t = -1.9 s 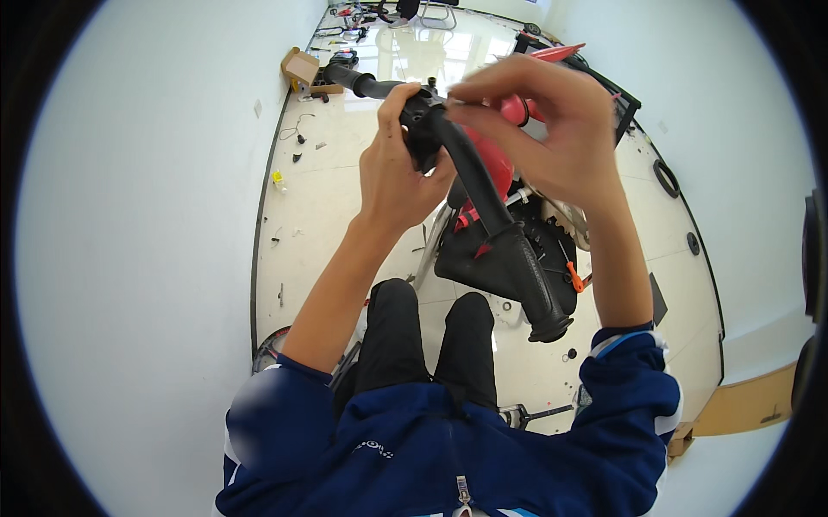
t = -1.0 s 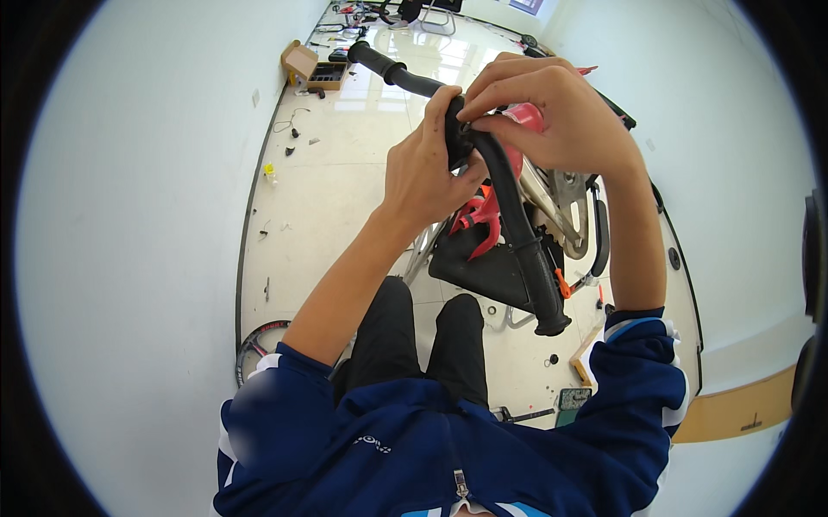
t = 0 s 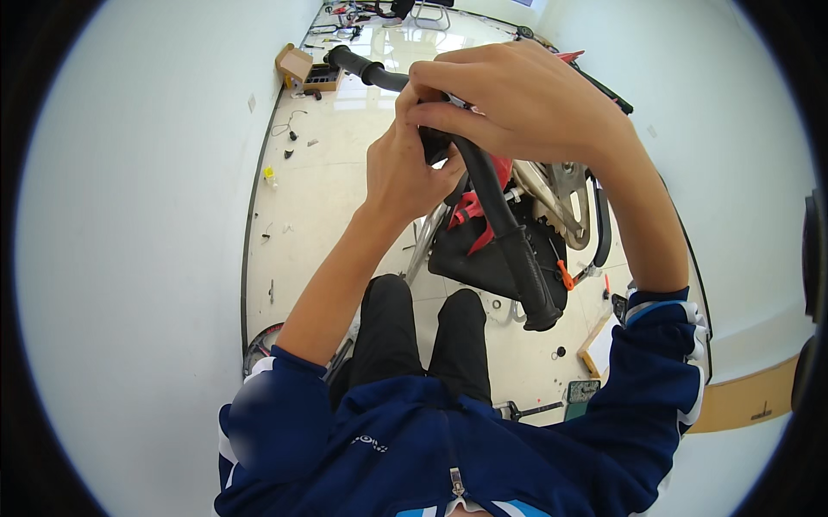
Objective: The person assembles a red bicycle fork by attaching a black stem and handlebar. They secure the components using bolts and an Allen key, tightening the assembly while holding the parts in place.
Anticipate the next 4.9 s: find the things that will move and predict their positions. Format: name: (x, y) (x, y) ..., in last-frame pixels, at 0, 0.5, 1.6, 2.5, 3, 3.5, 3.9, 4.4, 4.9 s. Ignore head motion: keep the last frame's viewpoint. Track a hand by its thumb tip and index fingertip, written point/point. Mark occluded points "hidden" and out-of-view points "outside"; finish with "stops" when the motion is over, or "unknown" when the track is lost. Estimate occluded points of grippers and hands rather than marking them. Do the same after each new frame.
red bicycle frame with fork: (499, 168) (486, 150) (494, 145) (457, 154) (503, 136) (513, 137) (499, 148) (498, 146) (500, 163)
black handlebar with stem: (442, 129) (398, 122) (413, 124) (365, 134) (419, 117) (444, 118) (455, 124) (456, 129) (446, 120)
small stem bolt: hidden hidden hidden hidden (496, 238) (571, 171) (434, 105) (422, 111) (429, 101)
left hand: (458, 147)/(426, 83) (426, 139)/(368, 75) (401, 102)/(384, 93) (347, 129)/(331, 125) (404, 130)/(388, 113) (441, 134)/(430, 118) (457, 140)/(447, 124) (467, 143)/(432, 121) (461, 140)/(405, 122)
right hand: (443, 107)/(435, 101) (424, 108)/(423, 100) (387, 100)/(412, 84) (489, 242)/(488, 239) (498, 238)/(496, 239) (577, 180)/(577, 168) (454, 103)/(452, 96) (433, 104)/(444, 97) (443, 106)/(438, 97)

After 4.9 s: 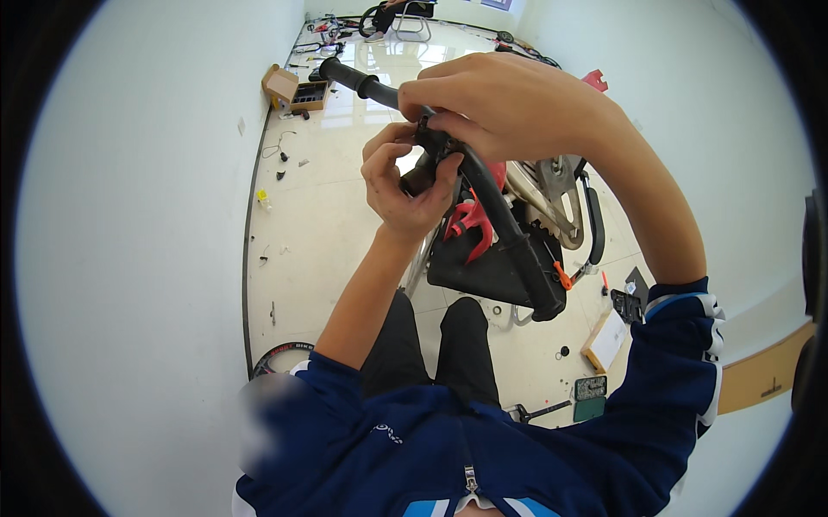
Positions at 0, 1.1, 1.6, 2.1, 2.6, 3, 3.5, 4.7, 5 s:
red bicycle frame with fork: (494, 174) (501, 160) (500, 147) stops
black Allen key: (526, 284) (526, 284) (525, 285) (607, 137) (552, 102) (565, 108) (504, 84) (477, 72) (490, 74)
left hand: (455, 155)/(401, 141) (427, 153)/(387, 103) (428, 165)/(382, 115) (429, 157)/(397, 115) (442, 160)/(408, 117) stops
right hand: (437, 125)/(432, 116) (578, 193)/(577, 201) (523, 282)/(527, 284) (576, 134)/(574, 121) (531, 110)/(522, 84) (552, 80)/(534, 64) (503, 45)/(487, 63) (456, 74)/(458, 68) (464, 75)/(459, 68)

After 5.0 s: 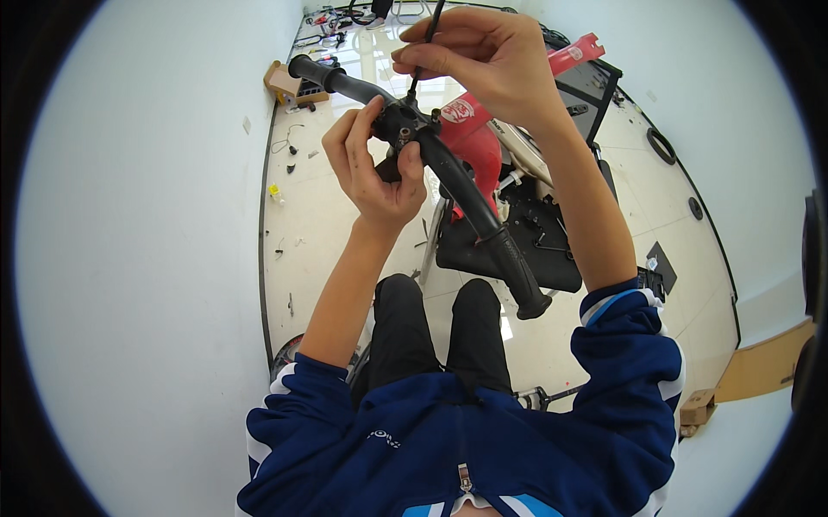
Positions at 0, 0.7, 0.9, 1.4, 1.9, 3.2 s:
right hand: (413, 51)/(411, 45) (411, 56)/(415, 48) (407, 52)/(397, 29) (410, 45)/(403, 33) (413, 48)/(401, 35) (421, 57)/(395, 42)

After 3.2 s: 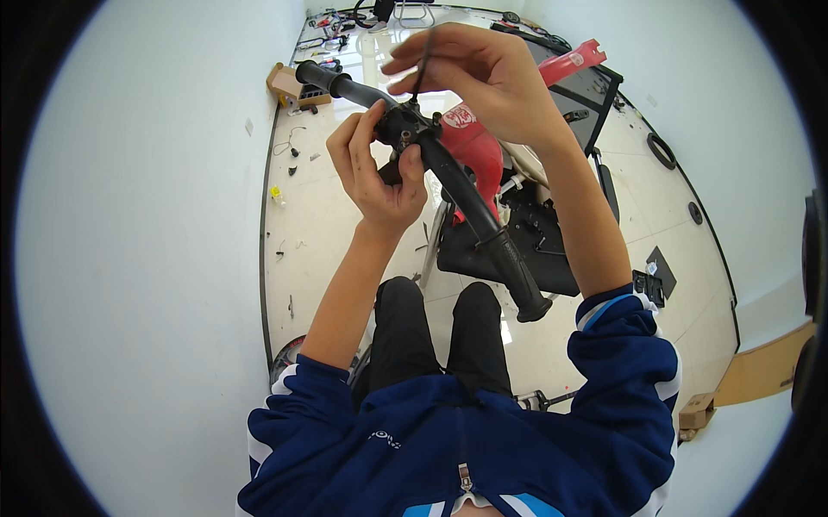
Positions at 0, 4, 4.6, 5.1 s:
red bicycle frame with fork: (474, 136) (545, 199) (609, 197) (564, 138)
black handlebar with stem: (410, 128) hidden (651, 317) (498, 205)
black Allen key: (424, 59) (446, 351) (482, 322) (558, 252)
left hand: (413, 142)/(374, 105) (559, 176)/(570, 157) (547, 204)/(546, 168) (532, 193)/(523, 178)
right hand: (427, 62)/(401, 46) (444, 346)/(449, 349) (461, 300)/(462, 300) (557, 258)/(539, 226)

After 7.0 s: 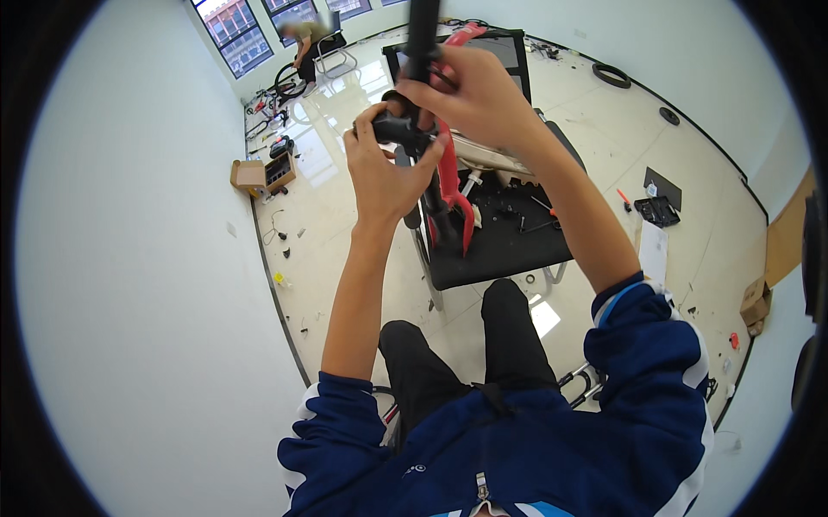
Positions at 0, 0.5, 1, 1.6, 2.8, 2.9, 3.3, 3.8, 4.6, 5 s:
red bicycle frame with fork: (446, 149) (427, 128) (414, 124) (401, 120) (385, 95) (384, 93) (382, 90) (391, 85) (400, 84) (395, 89)
black handlebar with stem: (417, 129) (384, 108) (357, 107) (343, 114) (341, 114) (339, 116) (337, 115) (338, 110) (351, 105) (353, 111)
black Allen key: (446, 78) (401, 70) (357, 69) (391, 68) hidden hidden hidden hidden hidden hidden
left hand: (443, 143)/(388, 109) (386, 102)/(361, 114) (340, 93)/(365, 113) (321, 102)/(355, 117) (321, 105)/(354, 122) (318, 105)/(354, 124) (317, 109)/(348, 121) (319, 110)/(359, 120) (330, 106)/(362, 110) (327, 109)/(359, 119)
right hand: (405, 88)/(409, 81) (384, 83)/(381, 81) (342, 86)/(353, 101) (369, 59)/(364, 78) (369, 116)/(372, 137) (366, 118)/(370, 140) (356, 124)/(376, 142) (362, 104)/(364, 135) (369, 101)/(370, 131) (376, 105)/(355, 141)

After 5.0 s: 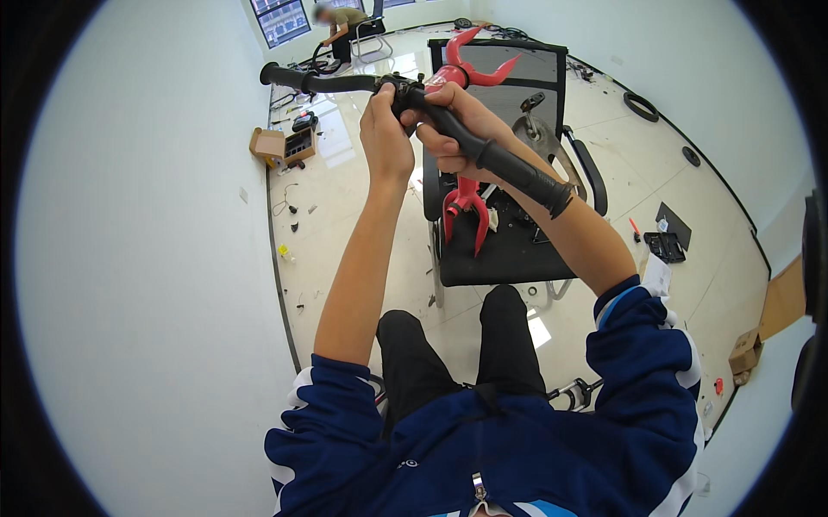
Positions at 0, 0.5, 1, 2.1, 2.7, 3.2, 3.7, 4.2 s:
red bicycle frame with fork: (449, 80) (435, 86) (431, 105) (425, 118) (435, 130) (435, 134) (434, 134) (441, 136)
black handlebar with stem: (404, 93) (394, 103) (386, 104) (375, 129) (385, 129) (387, 123) (387, 122) (396, 123)
black Allen key: hidden hidden (493, 89) (454, 77) (439, 64) (415, 65) (412, 62) (413, 56)
left hand: (378, 86)/(406, 102) (391, 80)/(398, 109) (374, 80)/(390, 107) (361, 106)/(375, 124) (367, 103)/(390, 127) (374, 104)/(393, 122) (367, 102)/(390, 116) (377, 102)/(399, 119)
right hand: (428, 92)/(402, 122) (427, 106)/(412, 134) (487, 58)/(468, 84) (448, 66)/(437, 60) (419, 79)/(410, 84) (399, 91)/(397, 83) (399, 83)/(386, 65) (405, 91)/(408, 75)

